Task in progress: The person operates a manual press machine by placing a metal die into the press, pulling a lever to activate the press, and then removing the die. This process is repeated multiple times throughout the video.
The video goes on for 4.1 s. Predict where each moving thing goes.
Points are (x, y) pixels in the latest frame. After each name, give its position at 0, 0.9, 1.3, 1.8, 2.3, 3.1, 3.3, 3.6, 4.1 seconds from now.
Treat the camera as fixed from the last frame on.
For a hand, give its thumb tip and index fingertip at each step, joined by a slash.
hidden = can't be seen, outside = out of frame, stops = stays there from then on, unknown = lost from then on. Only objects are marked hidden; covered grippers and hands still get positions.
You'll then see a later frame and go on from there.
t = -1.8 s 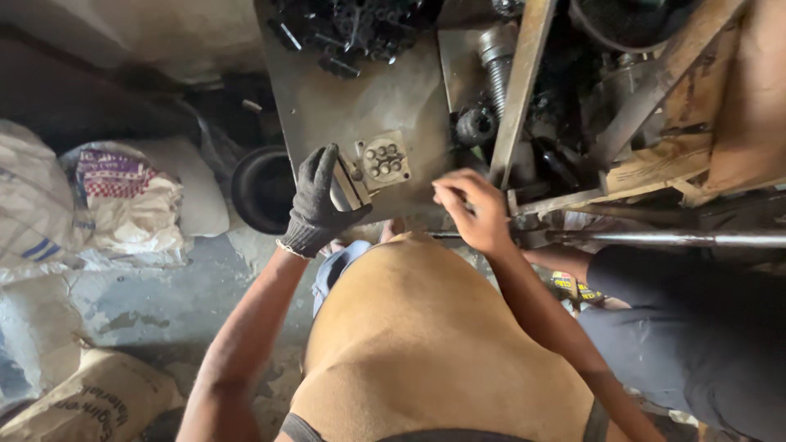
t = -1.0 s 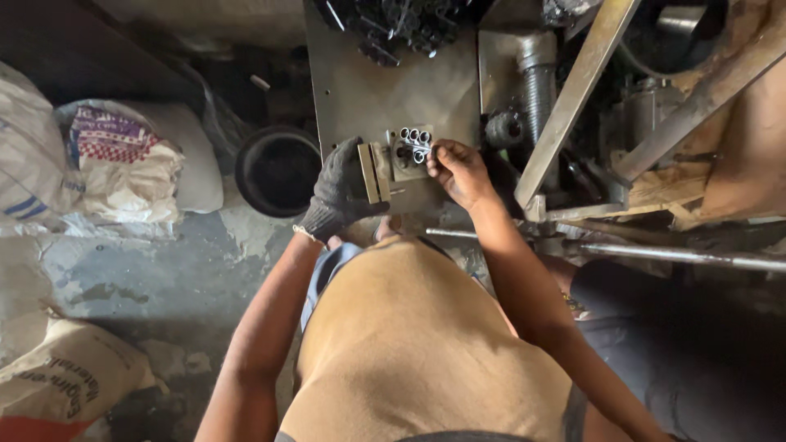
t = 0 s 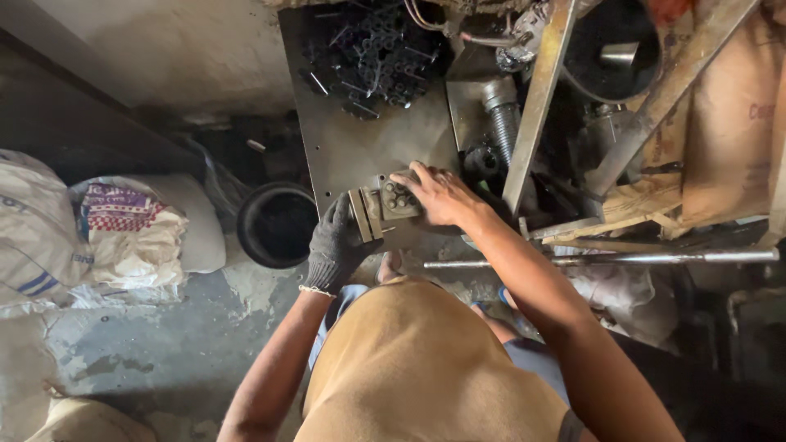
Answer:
thick metal die half: (366, 214) (391, 189) (448, 107) (472, 86) (474, 81) hidden hidden hidden hidden
metal die plate with pins: (400, 196) (403, 196) (460, 113) (476, 96) (475, 90) hidden hidden hidden hidden
long steel screw handle bar: (602, 260) (602, 260) (602, 260) (602, 260) (602, 260) (607, 273) (578, 275) (527, 280) (580, 260)
left hand: (379, 243)/(352, 194) (408, 204)/(383, 179) (459, 126)/(433, 106) (457, 86)/(453, 76) (474, 88)/(461, 84) (410, 193)/(406, 170) (374, 230)/(371, 210) (374, 250)/(370, 232) (410, 267)/(413, 247)
right hand: (427, 210)/(393, 172) (524, 219)/(535, 196) (543, 196)/(554, 182) (544, 196)/(548, 188) (550, 197)/(551, 192) (647, 291)/(660, 279) (608, 285)/(626, 269) (478, 277)/(476, 265) (721, 271)/(715, 267)

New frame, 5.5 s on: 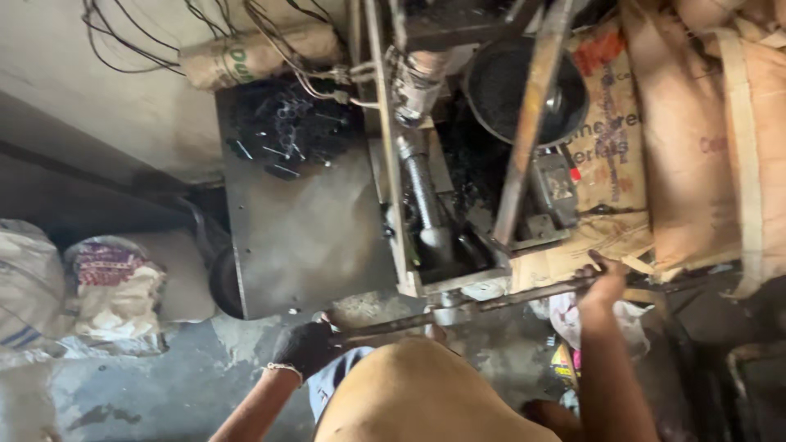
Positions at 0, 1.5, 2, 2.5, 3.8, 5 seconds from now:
long steel screw handle bar: (467, 311) (450, 315) (451, 312) (453, 314) (454, 312) (451, 296)
switch lever with black knob: hidden (561, 174) (565, 170) (565, 166) (571, 169) (576, 201)
left hand: (351, 345)/(332, 339) (392, 340)/(372, 345) (395, 333)/(378, 339) (397, 336)/(377, 342) (398, 337)/(380, 340) (390, 323)/(379, 322)
right hand: (607, 254)/(589, 250) (550, 166)/(551, 160) (555, 165)/(555, 157) (556, 162)/(558, 152) (563, 161)/(564, 152) (562, 200)/(573, 191)

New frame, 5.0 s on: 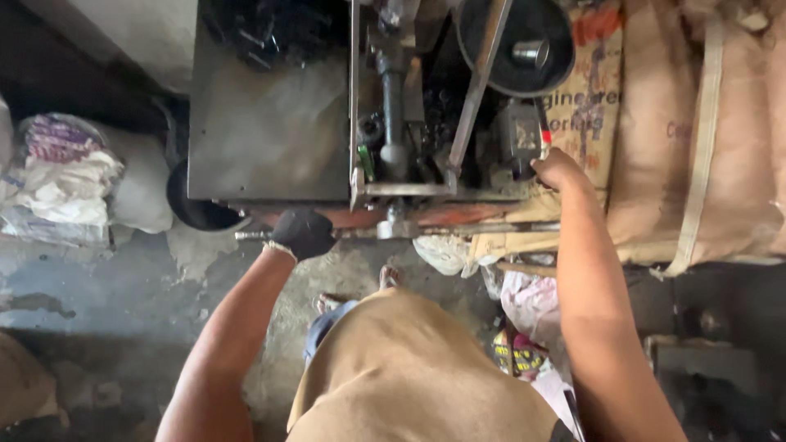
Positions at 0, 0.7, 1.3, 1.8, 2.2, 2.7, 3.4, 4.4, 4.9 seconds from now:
long steel screw handle bar: (403, 230) (402, 229) (407, 219) (403, 218) (396, 214) (383, 212) stops
small steel cup: (531, 54) (531, 54) (531, 54) (521, 13) (532, 37) stops
black-handled screwdriver: (427, 168) (427, 168) (427, 168) (427, 168) (427, 168) (424, 143) (406, 56) (388, 58) outside
left hand: (333, 237)/(323, 236) (313, 241)/(298, 235) (290, 234)/(280, 235) (287, 233)/(276, 232) (287, 231)/(278, 229) stops
right hand: (532, 159)/(545, 154) (556, 172)/(558, 161) (469, 56)/(466, 51) outside (574, 17)/(582, 13) (425, 147)/(423, 149) (414, 67)/(415, 64) (391, 64)/(387, 62) outside

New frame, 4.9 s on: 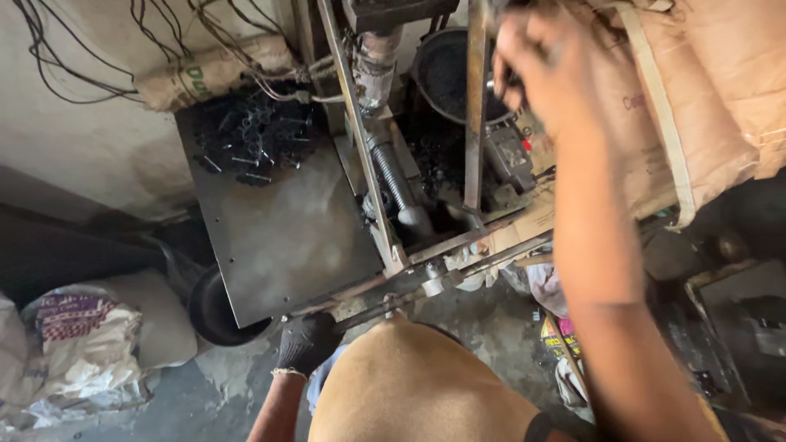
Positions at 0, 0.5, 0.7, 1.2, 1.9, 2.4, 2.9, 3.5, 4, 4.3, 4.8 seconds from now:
thick metal die half: hidden hidden hidden hidden hidden hidden hidden hidden hidden (361, 134) (345, 144)
long steel screw handle bar: (436, 282) (442, 286) (443, 287) (455, 287) (458, 283) (500, 268) (503, 275) (507, 269) (494, 266) stops
black-handled screwdriver: (506, 68) (467, 139) (456, 159) (435, 199) (453, 215) stops
left hand: (343, 327)/(331, 333) (341, 331)/(329, 335) (344, 330)/(332, 336) (343, 339)/(334, 341) (359, 333)/(345, 339) (393, 315)/(389, 299) (311, 298)/(313, 287) (322, 304)/(323, 292) (362, 188)/(353, 176) (366, 131)/(330, 122) (348, 165)/(323, 154)
right hand: (501, 35)/(500, 56) (534, 35)/(526, 36) (485, 172)/(482, 174) (429, 205)/(431, 207) (641, 192)/(614, 206) (660, 229)/(633, 219) (351, 318)/(345, 313) (636, 219)/(620, 211) (443, 111)/(441, 111) (405, 126)/(405, 132) (420, 140)/(411, 139)

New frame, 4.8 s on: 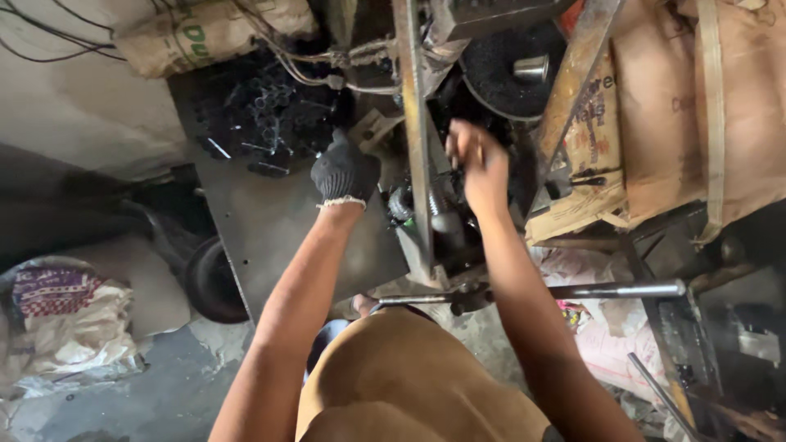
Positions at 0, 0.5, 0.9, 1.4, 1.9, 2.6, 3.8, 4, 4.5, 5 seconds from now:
thick metal die half: (368, 129) (309, 236) (306, 242) (349, 249) (333, 253) (288, 265) (289, 264) (287, 257) (310, 241) (366, 131)
metal die plate with pins: (382, 135) (325, 240) (319, 235) (355, 257) (336, 240) (336, 240) (326, 250) (315, 253) (324, 244) (380, 136)
black molded plastic ring cluster: hidden hidden hidden hidden (346, 244) (331, 230) hidden hidden hidden hidden
left hand: (372, 155)/(343, 139) (321, 272)/(286, 238) (334, 258)/(294, 222) (357, 267)/(346, 205) (343, 277)/(319, 221) (308, 299)/(247, 243) (310, 293)/(266, 245) (305, 287)/(273, 233) (327, 251)/(297, 230) (377, 157)/(346, 139)
right hand: (463, 141)/(451, 136) (454, 230)/(458, 225) (460, 224)/(465, 227) (462, 224)/(466, 230) (461, 240)/(458, 237) (346, 219)/(353, 218) (349, 274)/(313, 232) (327, 282)/(293, 236) (425, 258)/(429, 232) (465, 226)/(472, 209)

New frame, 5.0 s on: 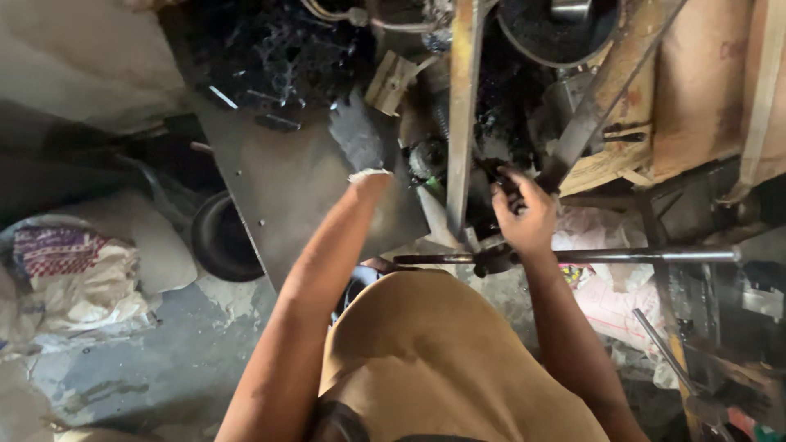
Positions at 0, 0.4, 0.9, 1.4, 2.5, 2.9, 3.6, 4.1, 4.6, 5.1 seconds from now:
thick metal die half: (386, 81) (409, 69) (406, 62) hidden hidden hidden hidden hidden hidden hidden
metal die plate with pins: (400, 87) (414, 80) (411, 72) hidden hidden hidden hidden hidden hidden hidden
long steel screw handle bar: (567, 257) (567, 257) (567, 257) (567, 257) (552, 256) (566, 259) (495, 258) (485, 256) (475, 262) (451, 253)
switch lever with black knob: (624, 136) (624, 136) (624, 136) (624, 136) (624, 136) (624, 136) (624, 136) (624, 136) (624, 136) (585, 112)
left hand: (397, 112)/(362, 91) (387, 73)/(379, 64) (408, 77)/(390, 76) (407, 86)/(399, 70) (324, 268)/(324, 250) (422, 301)/(422, 260) (371, 312)/(356, 311) (377, 311)/(362, 309) (415, 290)/(410, 292) (405, 295)/(399, 293)
right hand: (495, 189)/(504, 171) (493, 193)/(500, 179) (497, 196)/(501, 189) (528, 193)/(530, 179) (543, 284)/(523, 274) (707, 210)/(711, 212) (635, 199)/(629, 194) (630, 185)/(615, 182) (628, 190)/(617, 186) (586, 115)/(588, 96)

